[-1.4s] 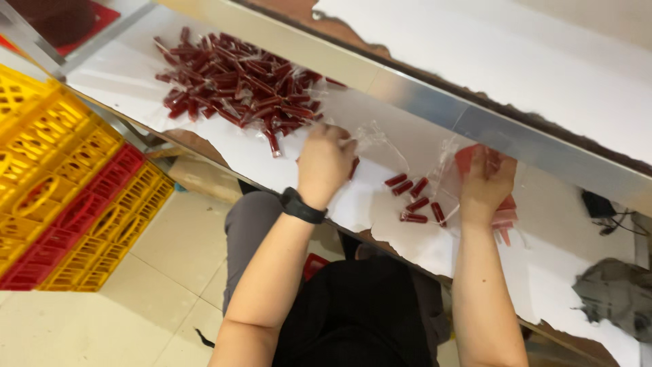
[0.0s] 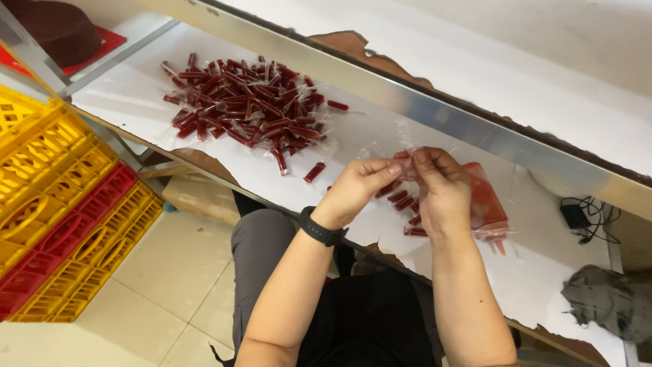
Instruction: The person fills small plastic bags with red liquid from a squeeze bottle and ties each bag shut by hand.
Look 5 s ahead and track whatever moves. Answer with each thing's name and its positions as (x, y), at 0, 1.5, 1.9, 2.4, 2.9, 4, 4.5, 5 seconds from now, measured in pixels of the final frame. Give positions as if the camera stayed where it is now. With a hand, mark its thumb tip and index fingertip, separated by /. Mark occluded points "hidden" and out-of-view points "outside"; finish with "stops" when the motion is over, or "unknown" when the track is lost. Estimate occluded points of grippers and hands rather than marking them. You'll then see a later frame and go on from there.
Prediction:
small clear plastic bag of red liquid: (405, 163) (428, 200) (424, 205) (430, 212) (422, 213) (431, 227) (425, 229) (426, 234)
left hand: (401, 171)/(409, 169) (422, 186)/(423, 188) (423, 188)/(423, 188) (430, 196)/(431, 196) (425, 197)/(427, 196) (435, 215)/(437, 209) (415, 227)/(415, 230) (415, 228)/(418, 227)
right hand: (418, 155)/(412, 155) (431, 212)/(437, 199) (446, 210)/(438, 201) (451, 213)/(434, 206) (438, 211)/(419, 206) (432, 234)/(423, 229) (433, 219)/(437, 215) (472, 235)/(474, 231)

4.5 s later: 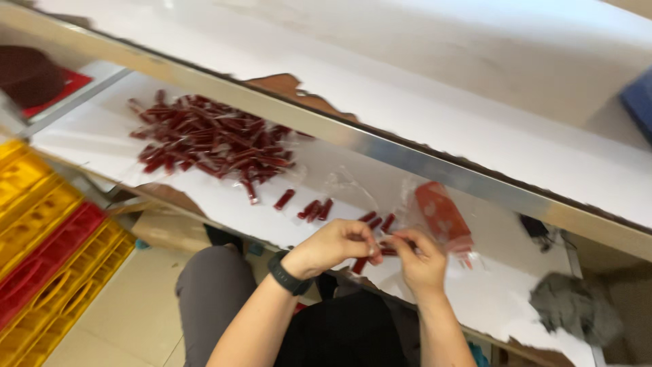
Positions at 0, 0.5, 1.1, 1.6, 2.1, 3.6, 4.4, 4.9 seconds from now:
small clear plastic bag of red liquid: (384, 250) (389, 255) (376, 253) (364, 234) (383, 224) (378, 239) (431, 269) (426, 279)
left hand: (373, 249)/(374, 251) (376, 250)/(380, 248) (375, 251)/(380, 253) (372, 233)/(378, 235) (382, 220)/(392, 222) (376, 230)/(376, 230) (419, 262)/(403, 263) (407, 290)/(395, 281)
right hand: (393, 240)/(396, 236) (431, 252)/(433, 248) (443, 258)/(446, 252) (474, 250)/(468, 251) (384, 228)/(392, 222) (373, 256)/(373, 256) (471, 259)/(456, 265) (494, 245)/(477, 253)

